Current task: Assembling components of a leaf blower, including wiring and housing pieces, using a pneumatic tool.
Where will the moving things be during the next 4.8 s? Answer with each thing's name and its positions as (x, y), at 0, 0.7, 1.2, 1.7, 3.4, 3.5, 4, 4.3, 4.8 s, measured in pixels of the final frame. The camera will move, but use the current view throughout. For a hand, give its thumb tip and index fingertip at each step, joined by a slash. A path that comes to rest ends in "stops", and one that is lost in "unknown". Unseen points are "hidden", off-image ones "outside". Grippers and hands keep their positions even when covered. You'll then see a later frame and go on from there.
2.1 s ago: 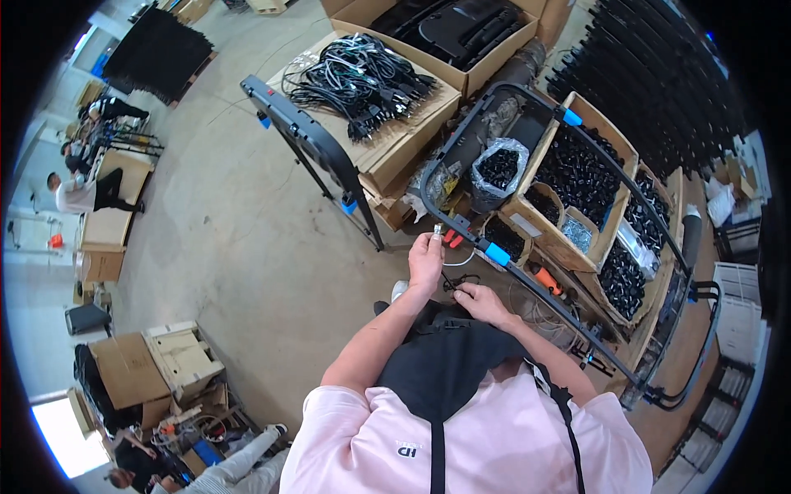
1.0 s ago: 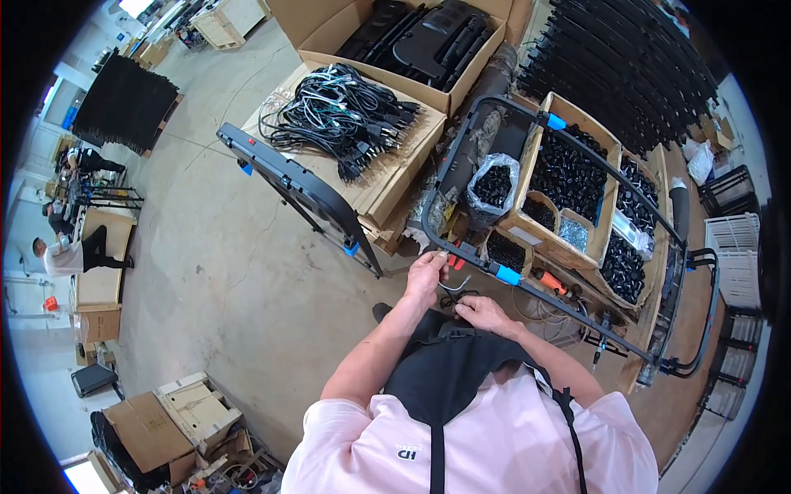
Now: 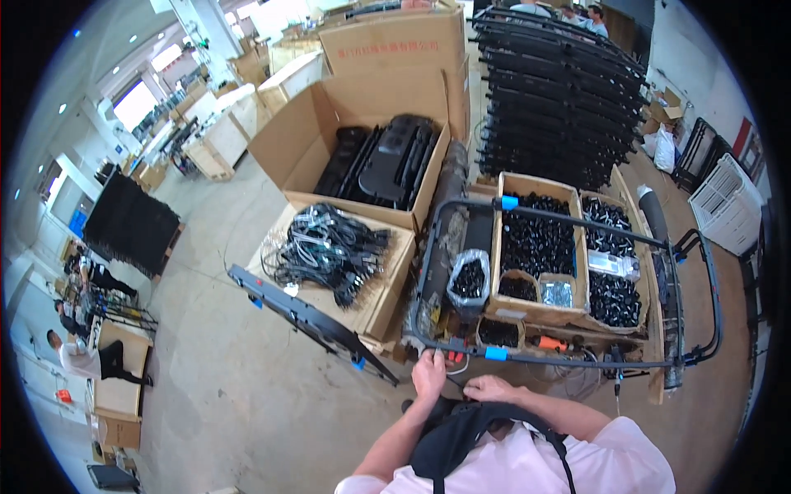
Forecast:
black power cord with white wire ends: (455, 382) (453, 381) (446, 370) (440, 372) (436, 332) (433, 331) (436, 332) (439, 344) (441, 342)
left hand: (438, 353)/(440, 357) (437, 349)/(440, 353) (431, 380)/(437, 378) (434, 392)/(439, 397) (436, 357)/(443, 360) stops
right hand: (465, 392)/(468, 395) (464, 391)/(466, 397) (448, 379)/(447, 385) (459, 341)/(465, 341) (434, 296)/(434, 305) (429, 296)/(430, 304) (428, 291)/(430, 295) (466, 279)/(464, 280) (467, 280)/(470, 272)

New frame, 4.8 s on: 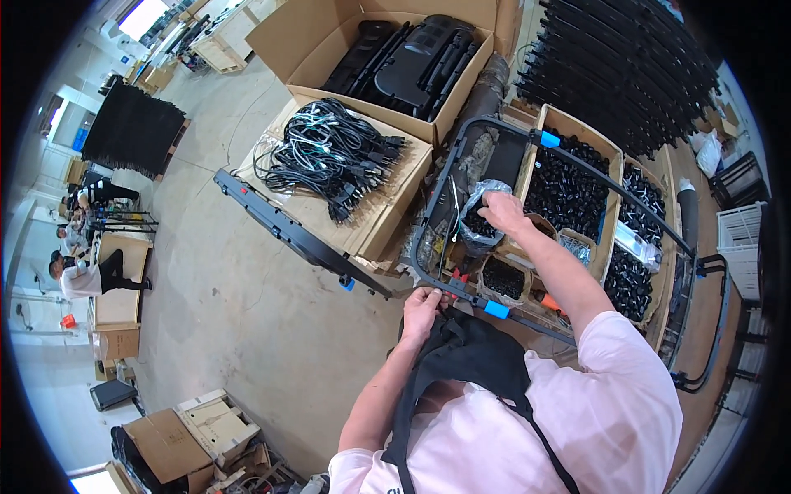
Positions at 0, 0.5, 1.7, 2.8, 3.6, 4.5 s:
black power cord with white wire ends: (440, 278) (440, 277) (442, 276) (438, 288) (425, 283) (421, 287)
small black cord clip: hidden (487, 202) (485, 246) (435, 295) (424, 286) (421, 290)
right hand: (482, 213)/(487, 204) (488, 203)/(491, 198) (488, 247)/(489, 240) (439, 299)/(436, 294) (442, 294)/(438, 286) (431, 296)/(425, 290)

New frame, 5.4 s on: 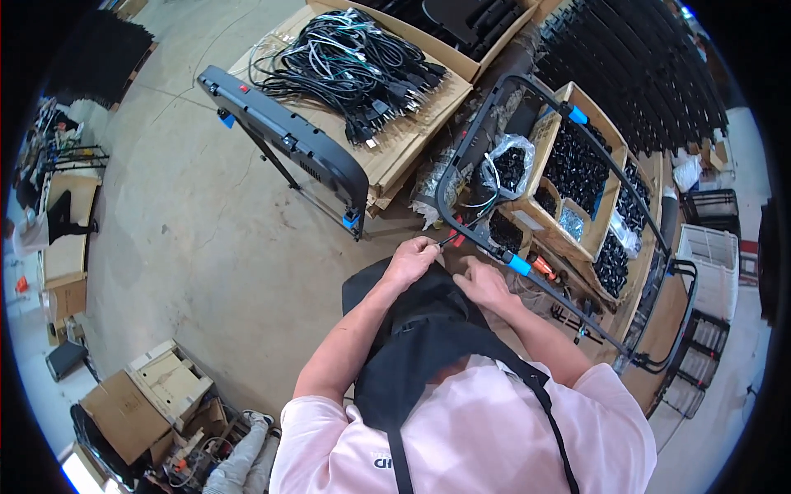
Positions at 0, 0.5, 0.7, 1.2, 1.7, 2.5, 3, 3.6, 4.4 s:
black power cord with white wire ends: (447, 241) (457, 245) (434, 244) (437, 239) (430, 234) (453, 214) (456, 211) (440, 230) (440, 228)
red-handled pliers: (457, 235) (478, 230) (458, 253) (453, 280) (452, 278) (451, 271) (446, 267) (449, 265) (456, 230)
left hand: (436, 248)/(437, 254) (444, 251)/(446, 257) (436, 254)/(438, 259) (437, 249)/(441, 255) (433, 248)/(433, 250) (472, 204)/(464, 197) (483, 206)/(465, 201) (482, 202)/(464, 201) (473, 178)/(458, 173)
right hand: (457, 279)/(464, 261) (462, 223)/(475, 231) (455, 255)/(452, 262) (447, 295)/(463, 272) (444, 303)/(458, 269) (435, 288)/(462, 266) (431, 279)/(462, 263) (423, 278)/(450, 252) (438, 241)/(440, 245)

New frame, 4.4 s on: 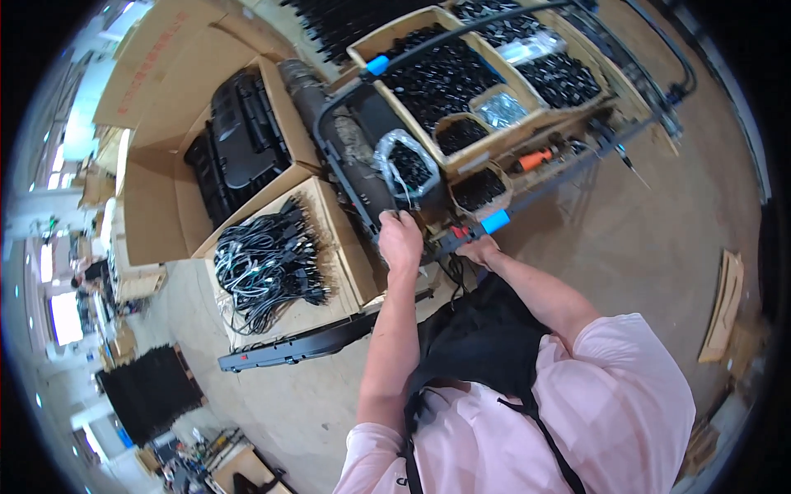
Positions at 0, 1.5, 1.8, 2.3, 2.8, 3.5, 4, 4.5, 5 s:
black power cord with white wire ends: (440, 257) hidden hidden hidden (460, 271) stops
black vented plastic housing cover: (243, 130) (366, 161) (388, 172) (393, 174) (388, 177) (374, 167) stops
orange pneumatic screwdriver: (533, 161) (533, 161) (533, 161) (533, 161) (533, 161) (533, 161) (543, 157) (559, 167) (590, 217)
left hand: (407, 209)/(399, 217) (420, 225)/(423, 219) (411, 261)/(407, 261) (415, 249)/(390, 242) (402, 248)/(381, 241) (494, 210)/(498, 189) (486, 202)/(482, 199) (488, 190)/(488, 198) (487, 183)/(490, 191)
right hand: (463, 248)/(469, 246) (388, 176)/(392, 173) (414, 191)/(419, 184) (419, 198)/(420, 189) (435, 169)/(438, 157) (558, 220)/(556, 229) (527, 163)/(528, 172) (551, 168)/(541, 169) (575, 222)/(567, 216)

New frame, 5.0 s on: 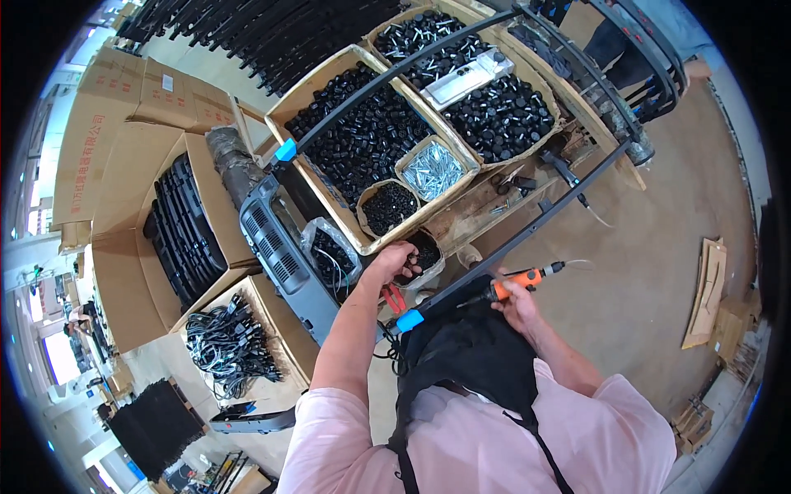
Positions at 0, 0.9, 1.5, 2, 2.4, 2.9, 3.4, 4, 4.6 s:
orange pneumatic screwdriver: (518, 283) (489, 313) (455, 267) (428, 266) (366, 280) (270, 282) (245, 281) (247, 284) (252, 294)
handful of small black screws: (409, 261) (383, 264) (383, 270) (386, 289) (365, 291) (333, 297) hidden hidden hidden
left hand: (413, 248)/(417, 254) (384, 242)/(392, 237) (358, 256)/(374, 257) (359, 278)/(369, 269) (340, 276)/(349, 265) (314, 289)/(321, 276) (287, 301)/(286, 295) (299, 294)/(293, 288) (291, 310)/(297, 303)
right hand: (506, 282)/(500, 271) (447, 316)/(438, 275) (428, 286)/(406, 244) (413, 292)/(390, 257) (371, 290)/(348, 260) (281, 295)/(262, 264) (257, 294)/(241, 266) (261, 295)/(245, 269) (268, 301)/(254, 288)

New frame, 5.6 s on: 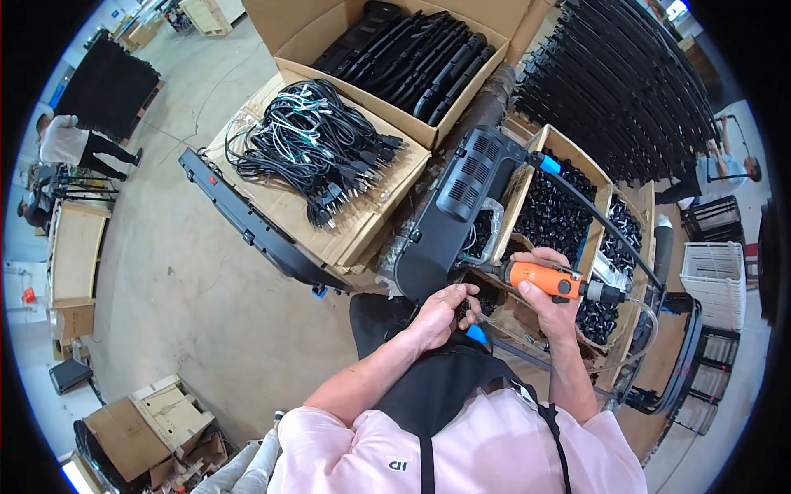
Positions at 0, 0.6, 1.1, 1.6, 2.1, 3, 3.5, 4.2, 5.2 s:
orange pneumatic screwdriver: (546, 279) (550, 340) (525, 358) (514, 354) (503, 340) (496, 332) (491, 329) (446, 307) (468, 300)
handful of small black screws: (461, 310) (462, 361) (449, 347) (449, 344) (453, 348) (436, 341) (435, 330) (432, 334) (417, 314)
left hand: (463, 285)/(477, 292) (460, 337)/(472, 342) (443, 322)/(457, 327) (445, 320)/(458, 322) (451, 324)/(465, 326) (433, 317)/(444, 320) (427, 304)/(441, 308) (429, 311)/(442, 320) (408, 288)/(420, 290)
right hand: (521, 286)/(535, 250) (530, 348)/(542, 314) (501, 365)/(511, 335) (491, 361)/(501, 331) (480, 346)/(487, 317) (469, 343)/(472, 313) (466, 339)/(471, 305) (429, 320)/(425, 297) (444, 316)/(447, 276)

